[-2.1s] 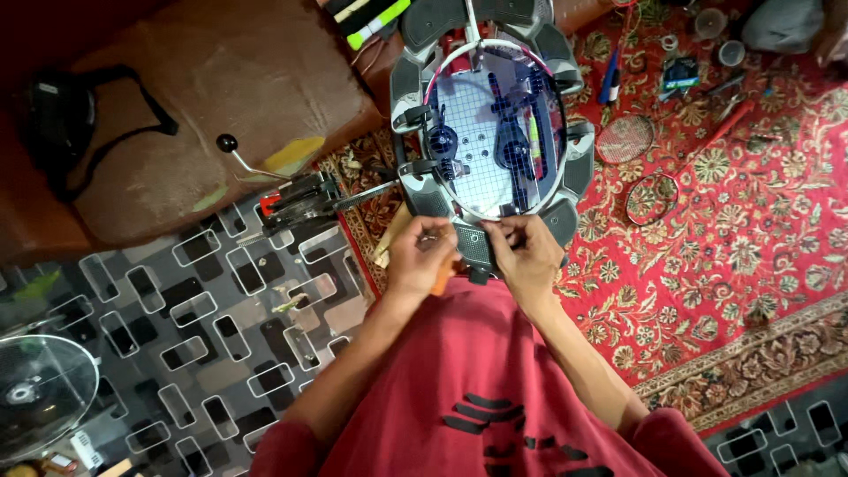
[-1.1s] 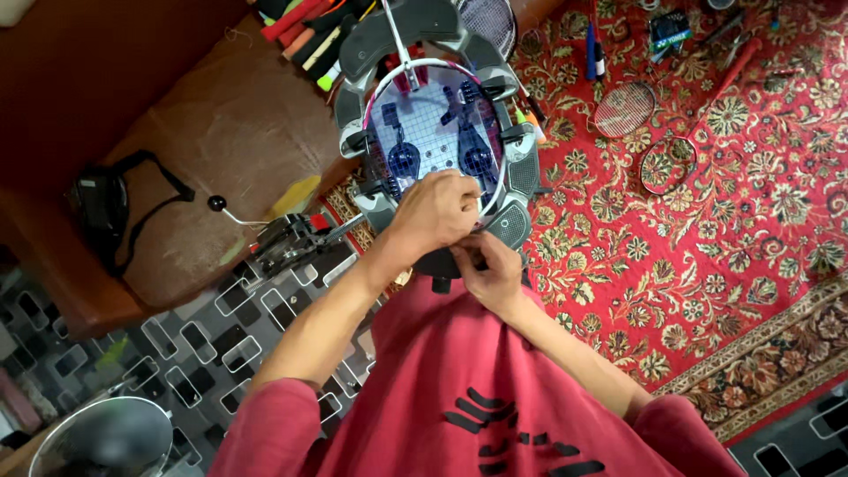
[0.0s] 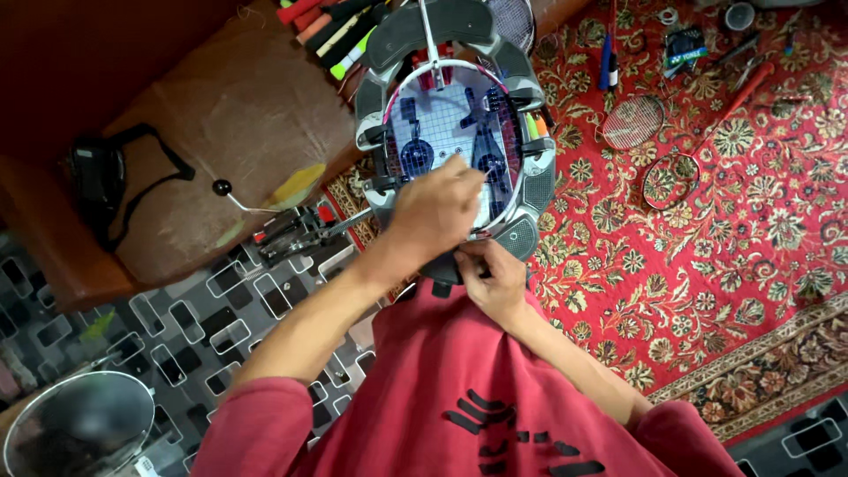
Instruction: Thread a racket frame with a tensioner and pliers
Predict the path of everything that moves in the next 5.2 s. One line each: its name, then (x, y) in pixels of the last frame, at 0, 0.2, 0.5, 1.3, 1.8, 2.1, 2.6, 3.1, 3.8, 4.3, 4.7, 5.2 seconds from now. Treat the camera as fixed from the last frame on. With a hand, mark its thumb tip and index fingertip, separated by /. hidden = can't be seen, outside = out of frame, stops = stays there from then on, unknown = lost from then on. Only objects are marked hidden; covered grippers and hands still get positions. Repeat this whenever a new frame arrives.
grey stringing machine turntable: (454, 148) (455, 147) (456, 147) (454, 145) (453, 147) (454, 149) (456, 147) (455, 147) (445, 147) (438, 151) stops
orange-handled awl: hidden hidden hidden hidden hidden hidden hidden hidden hidden (402, 279) (416, 269) (410, 266)
left hand: (471, 192)/(474, 194) (449, 215)/(443, 218) (451, 211)/(460, 209) (452, 235)/(454, 228) (450, 230)/(450, 226) (472, 204)/(474, 203) (479, 206)/(488, 206) (472, 204)/(473, 207) (450, 182)/(452, 159) (401, 238)/(394, 223) (411, 235)/(402, 222) (407, 235)/(407, 223)
right hand: (456, 253)/(461, 251) (456, 253)/(459, 248) (457, 250)/(459, 247) (465, 245)/(467, 242) (462, 245)/(465, 244) (463, 247)/(466, 245) (465, 245)/(468, 243) (452, 252)/(455, 252) (443, 258)/(448, 259) (438, 257)/(440, 256) (439, 254)/(442, 253) (443, 249)/(446, 249)

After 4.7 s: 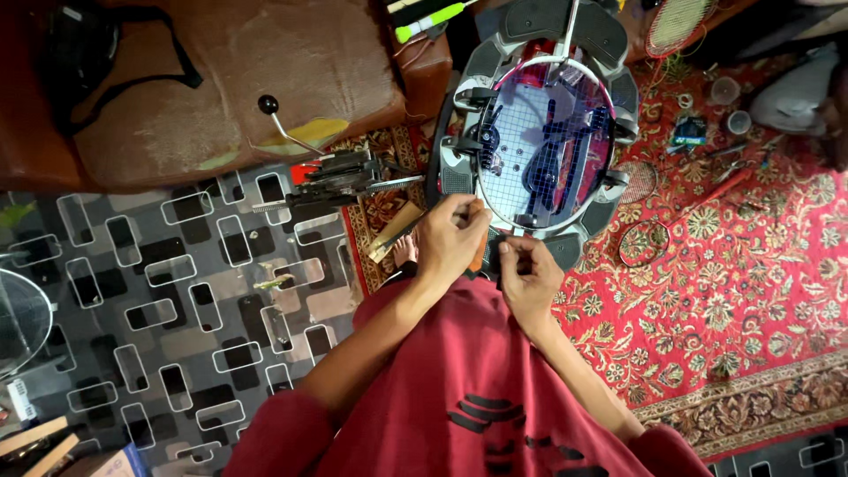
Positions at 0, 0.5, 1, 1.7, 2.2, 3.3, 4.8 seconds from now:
grey stringing machine turntable: (539, 146) (536, 146) (542, 145) (551, 141) stops
orange-handled awl: (477, 252) (467, 248) (459, 254) (515, 140) (594, 91) (598, 76) (598, 76)
left hand: (487, 216)/(476, 201) (480, 216)/(477, 204) (469, 234)/(473, 229) (493, 159)/(481, 146) (575, 98)/(551, 77) (495, 225)/(491, 223) (495, 218)/(490, 224)
right hand: (505, 244)/(508, 243) (510, 240)/(513, 240) (542, 232)/(544, 234) (545, 235)/(547, 237) (557, 233)/(556, 235) (522, 220)/(528, 221) (530, 222)/(531, 224)

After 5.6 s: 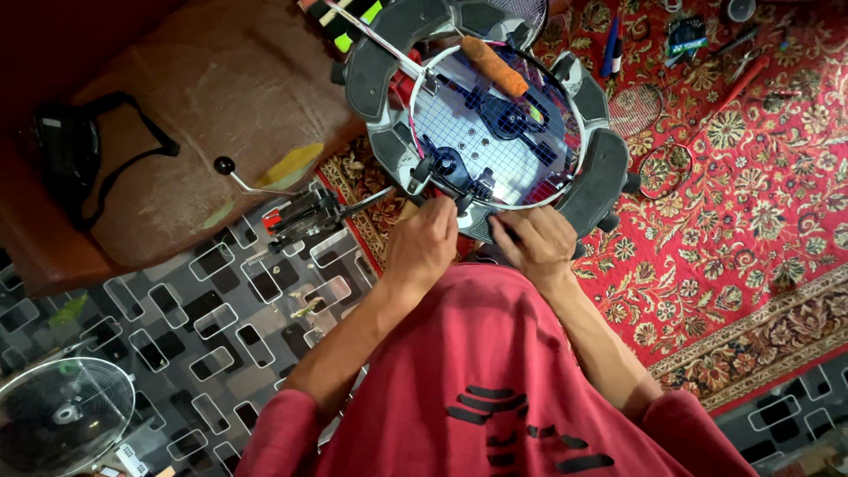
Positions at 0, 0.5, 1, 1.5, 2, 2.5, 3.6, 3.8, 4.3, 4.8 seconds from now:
left hand: (455, 211)/(452, 217) (447, 192)/(447, 203) (416, 154)/(416, 168) (402, 147)/(396, 158) (395, 146)/(393, 160) (400, 168)/(411, 171) (417, 188)/(419, 183) (451, 208)/(451, 208) (447, 206)/(447, 209) (444, 204)/(444, 207)
right hand: (494, 216)/(499, 216) (508, 209)/(513, 214) (513, 208)/(514, 212) (515, 207)/(513, 210) (509, 207)/(510, 213) (494, 218)/(497, 218) (472, 207)/(479, 200) (470, 206)/(476, 197) (464, 205)/(471, 202) (460, 204)/(466, 202)

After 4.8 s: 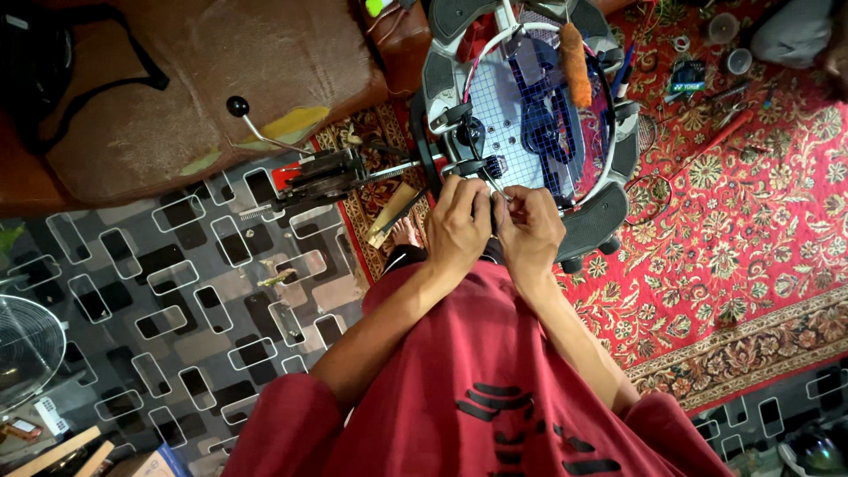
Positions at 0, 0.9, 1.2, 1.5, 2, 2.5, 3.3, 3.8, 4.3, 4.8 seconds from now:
left hand: (485, 190)/(485, 193) (480, 190)/(469, 177) (484, 187)/(469, 178) (481, 193)/(469, 183) (484, 190)/(471, 185) (482, 191)/(468, 179) (480, 189)/(465, 182) (480, 184)/(485, 168) (464, 181)/(479, 189) (482, 213)/(486, 216)
right hand: (498, 193)/(505, 192) (497, 193)/(502, 194) (496, 193)/(501, 194) (496, 193)/(502, 194) (499, 193)/(504, 193) (519, 196)/(519, 174) (510, 179)/(511, 175) (530, 190)/(529, 194) (496, 227)/(499, 213) (489, 206)/(482, 204)

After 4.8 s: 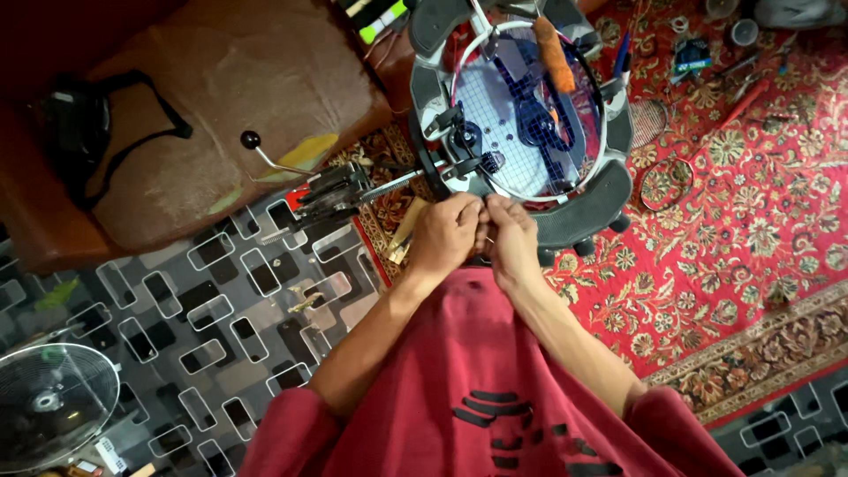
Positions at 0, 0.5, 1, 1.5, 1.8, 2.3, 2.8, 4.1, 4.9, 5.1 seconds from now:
white and pink badminton racket: (529, 111) (528, 111) (528, 112) (520, 110) (524, 108) (527, 108) (521, 99) (529, 84) (520, 96) (511, 96)
grey stringing machine turntable: (522, 117) (520, 116) (519, 117) (513, 116) (516, 114) (527, 103) (528, 91) (538, 77) (526, 94) (519, 94)
left hand: (482, 207)/(487, 210) (468, 218)/(480, 219) (448, 225)/(460, 225) (436, 221)/(447, 223) (438, 199)/(446, 206) (430, 126)/(432, 120) (420, 109)/(426, 101) (418, 93)/(426, 86) (447, 38)/(450, 38) (448, 19)/(452, 22)
right hand: (491, 201)/(484, 201) (490, 193)/(485, 196) (494, 186)/(487, 199) (464, 199)/(458, 198) (531, 201)/(535, 190) (496, 226)/(503, 213) (464, 256)/(455, 235) (572, 172)/(563, 173) (569, 125)/(559, 119) (564, 118)/(559, 107)

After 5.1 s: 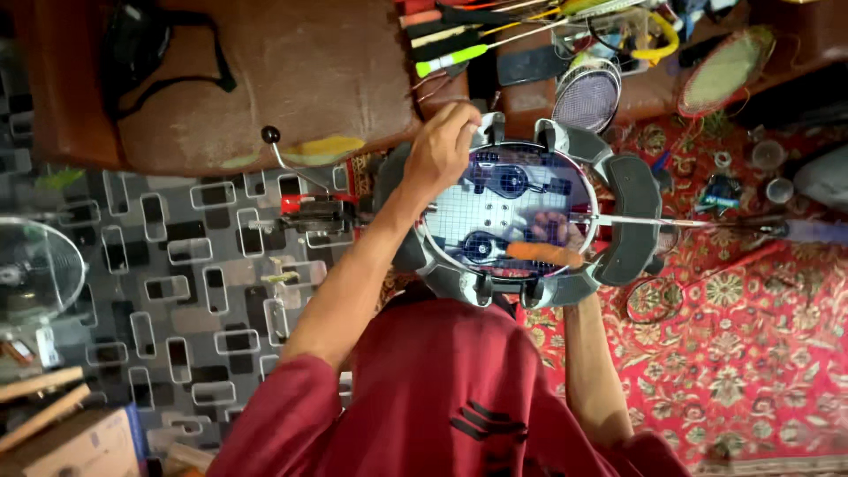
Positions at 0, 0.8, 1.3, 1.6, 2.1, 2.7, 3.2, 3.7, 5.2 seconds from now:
grey stringing machine turntable: (518, 211) (529, 215) (527, 212) (526, 214) (535, 214) (530, 206) (531, 209) (532, 211) (526, 223)
left hand: (476, 127)/(480, 130) (476, 133)/(481, 130) (439, 144)/(451, 149) (456, 173)/(458, 162) (458, 173)/(459, 178) (453, 167)/(461, 180) (460, 160)/(469, 164) (475, 175)/(475, 156) (504, 200)/(507, 178)
right hand: (558, 240)/(557, 230) (546, 194)/(528, 176) (533, 184)/(506, 164) (527, 185)/(497, 163) (504, 181)/(492, 176) (496, 183)/(485, 174) (498, 178)/(492, 173) (489, 186)/(493, 181) (508, 174)/(506, 174)

